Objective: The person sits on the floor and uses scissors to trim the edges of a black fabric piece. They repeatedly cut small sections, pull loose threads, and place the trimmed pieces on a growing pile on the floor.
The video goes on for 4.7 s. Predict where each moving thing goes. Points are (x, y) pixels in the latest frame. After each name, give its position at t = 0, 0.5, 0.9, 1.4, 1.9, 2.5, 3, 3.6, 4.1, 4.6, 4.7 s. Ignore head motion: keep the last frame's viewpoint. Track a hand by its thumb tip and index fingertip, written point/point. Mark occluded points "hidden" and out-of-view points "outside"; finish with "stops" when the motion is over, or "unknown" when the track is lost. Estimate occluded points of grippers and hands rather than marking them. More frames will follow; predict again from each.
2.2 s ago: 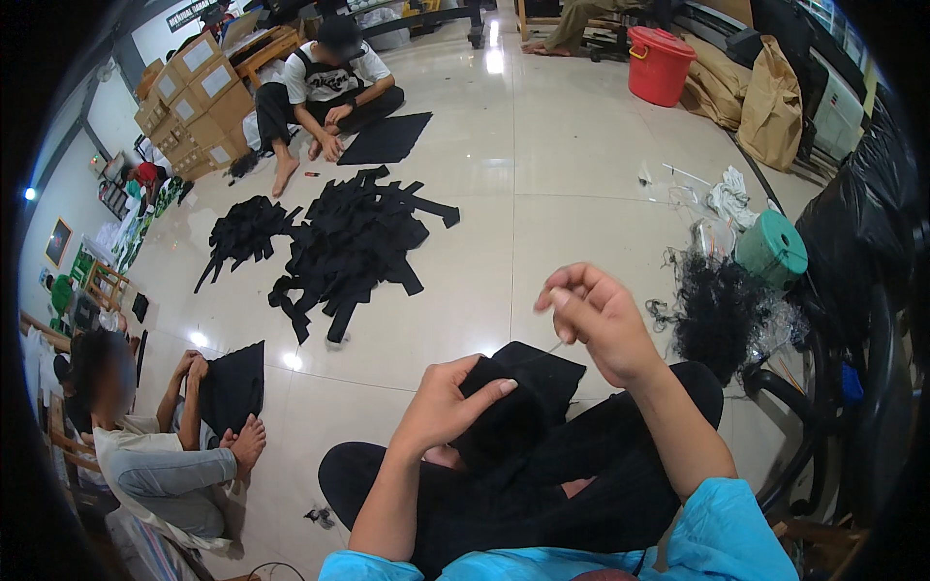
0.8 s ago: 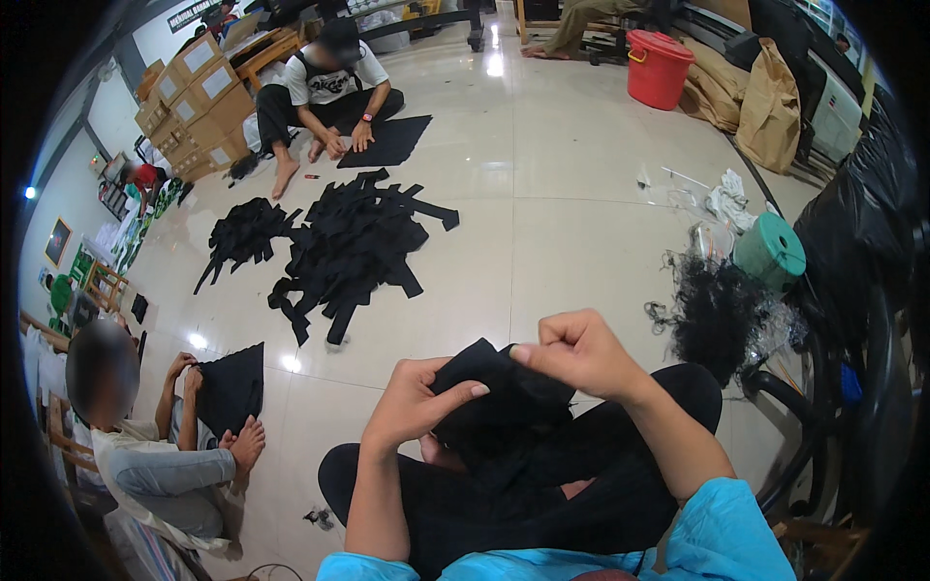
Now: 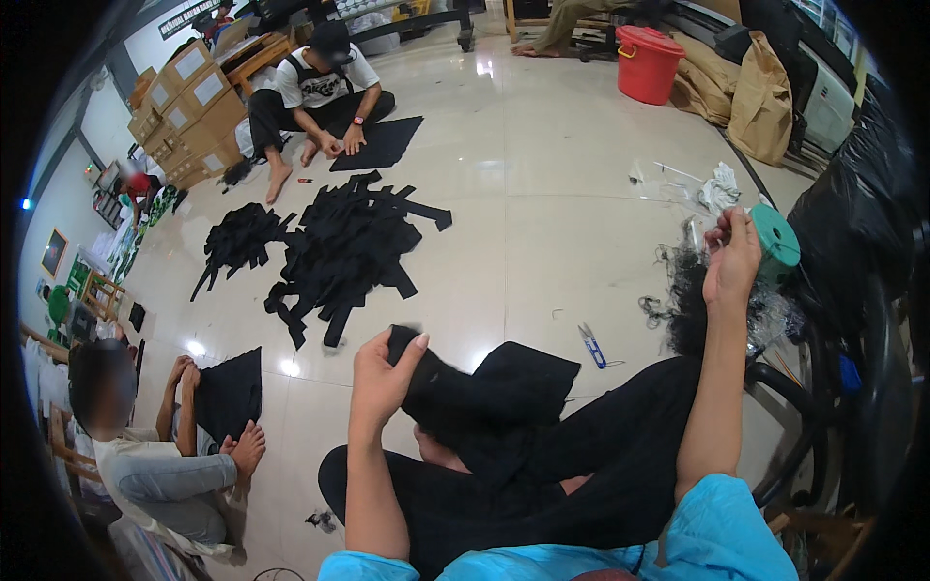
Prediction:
black fabric piece: (487, 404) (509, 400) (506, 399) (516, 396) (507, 401) (512, 403) (516, 403) (508, 400) (476, 430) (496, 396) (500, 392)
left hand: (429, 338)/(425, 348) (477, 360)/(456, 369) (473, 359)/(456, 369) (472, 359)/(456, 372) (465, 358)/(448, 372) (470, 359)/(451, 373) (472, 360)/(455, 372) (476, 355)/(465, 365) (441, 336)/(442, 352) (476, 379)/(491, 351) (477, 363)/(491, 357)
right hand: (722, 210)/(712, 209) (596, 284)/(599, 282) (669, 291)/(665, 288) (752, 285)/(754, 281) (748, 226)/(740, 227) (761, 278)/(761, 273) (769, 255)/(774, 258) (702, 234)/(697, 222) (453, 417)/(458, 396) (504, 347)/(519, 347) (510, 338)/(525, 338)

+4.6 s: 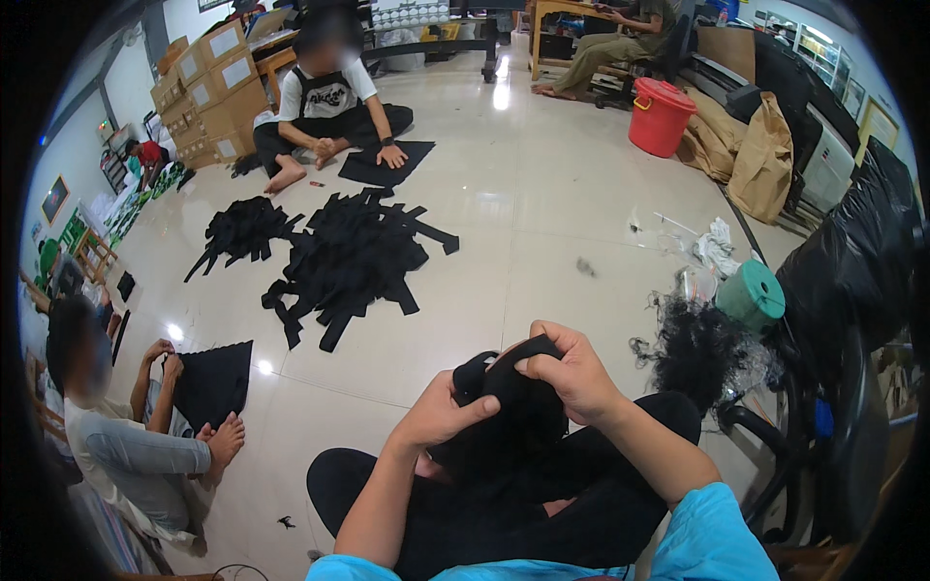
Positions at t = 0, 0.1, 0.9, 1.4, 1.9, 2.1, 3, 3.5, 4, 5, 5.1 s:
black fabric piece: (506, 411) (509, 408) (494, 409) (488, 421) (493, 418) (493, 418) (491, 418) (499, 428) (505, 419) stops
loose black thread: hidden hidden hidden hidden hidden hidden hidden hidden (537, 346) (560, 340) (555, 337)
left hand: (491, 393)/(501, 371) (492, 379)/(500, 376) (480, 367)/(484, 371) (484, 365)/(478, 377) (482, 362)/(480, 375) (483, 363)/(482, 375) (483, 364)/(483, 375) (497, 378)/(496, 383) (499, 382)/(493, 386) (507, 391)/(501, 392) (507, 387)/(501, 389)
right hand: (520, 366)/(533, 367) (525, 358)/(539, 360) (536, 356)/(526, 354) (511, 386)/(503, 379) (509, 378)/(502, 378) (508, 377)/(503, 379) (513, 366)/(509, 372) (519, 346)/(513, 351) (563, 306)/(558, 311) (570, 327)/(592, 341) (575, 296)/(584, 316)

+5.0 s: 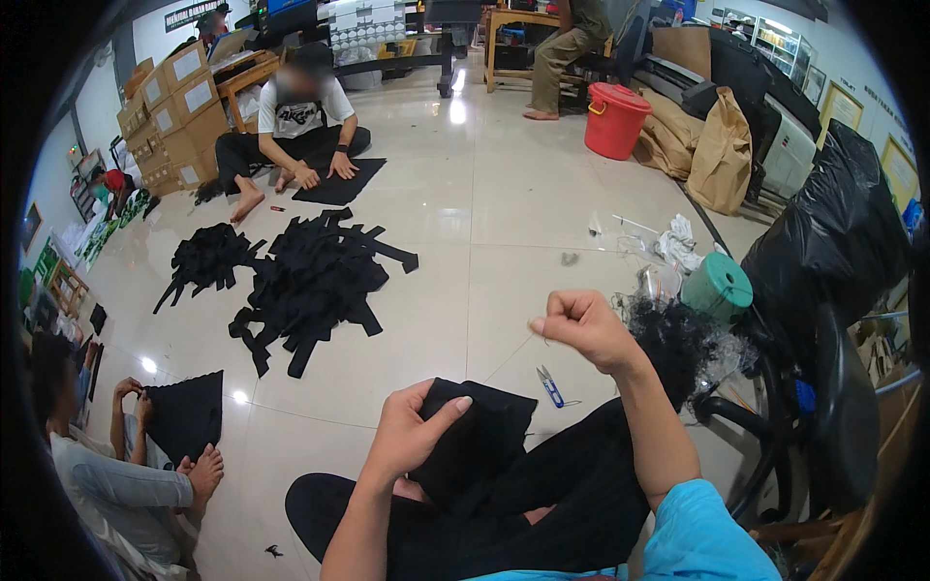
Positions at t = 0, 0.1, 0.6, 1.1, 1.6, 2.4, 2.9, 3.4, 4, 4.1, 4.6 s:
black fabric piece: (472, 436) (473, 434) (467, 445) (472, 437) (471, 452) (478, 436) (479, 445) (490, 433) (489, 433) (491, 433) (472, 443)
loose black thread: (516, 350) (510, 347) hidden hidden hidden hidden hidden (506, 330) hidden hidden hidden
left hand: (467, 404)/(463, 406) (468, 400)/(463, 403) (462, 398)/(459, 401) (467, 404)/(464, 404) (466, 407)/(463, 404) (455, 402)/(453, 409) (456, 408)/(450, 411) (444, 394)/(441, 403) (431, 399)/(426, 406) (450, 403)/(444, 409) (437, 399)/(432, 399)
right hand: (524, 336)/(549, 348) (527, 305)/(538, 324) (479, 389)/(502, 394) (522, 303)/(518, 323) (476, 406)/(503, 402) (483, 364)/(488, 353) (473, 382)/(512, 389) (528, 285)/(511, 298) (510, 345)/(540, 346) (514, 329)/(539, 334) (458, 376)/(472, 353)

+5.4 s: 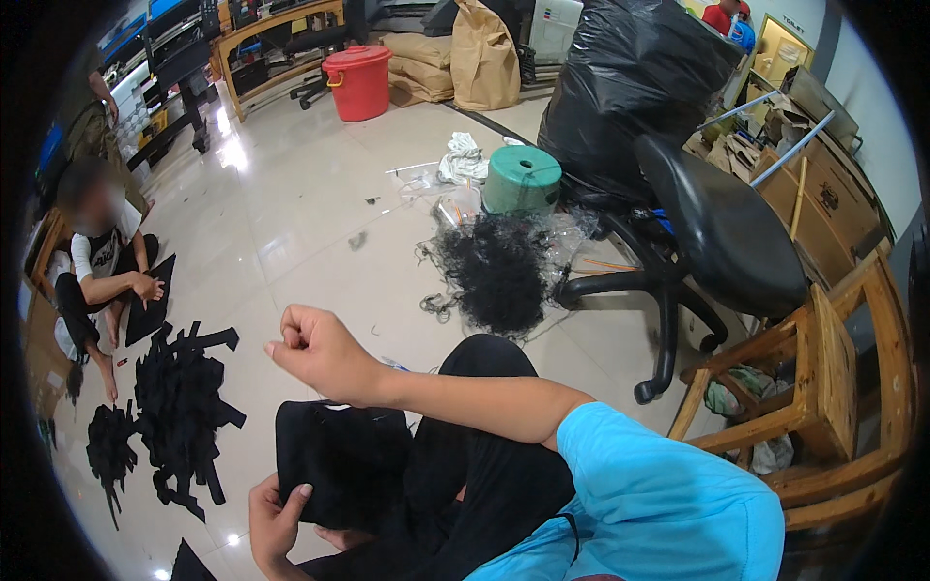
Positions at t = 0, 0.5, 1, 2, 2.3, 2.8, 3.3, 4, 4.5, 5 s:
black fabric piece: (341, 462) (336, 462) (341, 464) (328, 488) (326, 487) stops
left hand: (308, 486)/(311, 481) (287, 474)/(291, 459) (297, 484)/(299, 486) (272, 473)/(282, 486) stops
right hand: (269, 345)/(297, 347) (277, 328)/(304, 328) (379, 204)/(389, 207) (488, 236)/(491, 237) (502, 235)/(503, 235) (507, 242)/(509, 243) (504, 239)/(508, 229) (513, 238)/(509, 231) (497, 211)/(498, 207) (463, 209)/(468, 202)

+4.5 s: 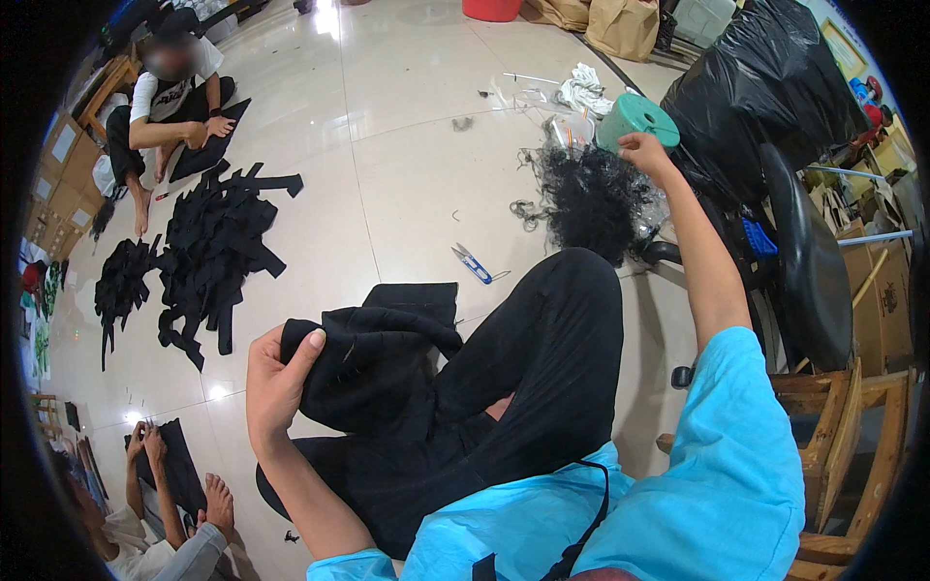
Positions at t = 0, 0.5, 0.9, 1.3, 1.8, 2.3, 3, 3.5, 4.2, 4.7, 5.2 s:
black fabric piece: (371, 360) (367, 363) (350, 382) (342, 376) (362, 359) (353, 352) (355, 352) (365, 355) (392, 353) (377, 373) (371, 382)
left hand: (321, 331)/(325, 348) (317, 331)/(320, 349) (302, 309)/(330, 317) (296, 309)/(321, 299) (323, 309)/(347, 306) (318, 306)/(343, 295) (320, 310)/(345, 296) (343, 305)/(355, 303) (335, 314)/(339, 333) (333, 318)/(334, 333) (363, 319)/(368, 318)
right hand: (615, 147)/(615, 144) (592, 130)/(596, 126) (351, 375)/(350, 352) (347, 353)/(352, 345) (358, 303)/(353, 299) (356, 305)/(349, 303) (356, 300)/(352, 304) (355, 274)/(352, 276) (353, 209)/(349, 214) (342, 307)/(342, 297) (375, 301)/(402, 296)

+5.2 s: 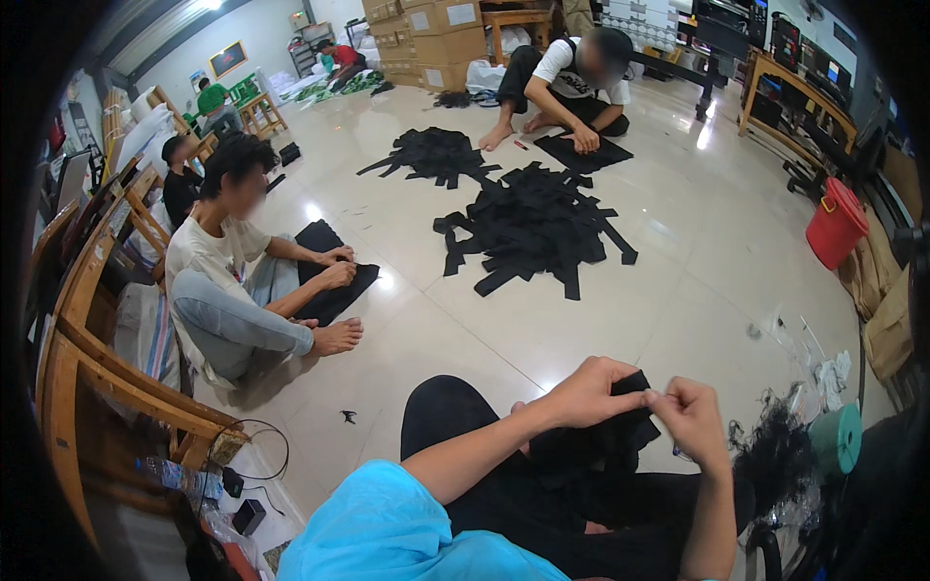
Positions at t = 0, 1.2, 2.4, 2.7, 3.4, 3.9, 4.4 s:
black fabric piece: (599, 433) (603, 441) (636, 435) stops
loose black thread: hidden hidden (740, 373) (731, 372) (709, 369) (692, 367) hidden
left hand: (649, 400)/(644, 401) (660, 397)/(652, 397) (652, 398)/(645, 402) (649, 395)/(642, 398) (657, 394)/(648, 404) (651, 396)/(653, 399) (643, 423)/(642, 416)
right hand: (659, 397)/(671, 411) (734, 370)/(744, 386) (772, 352)/(770, 374) (736, 354)/(721, 366) (784, 357)/(767, 363) (682, 373)/(698, 354) (700, 378)/(720, 404)

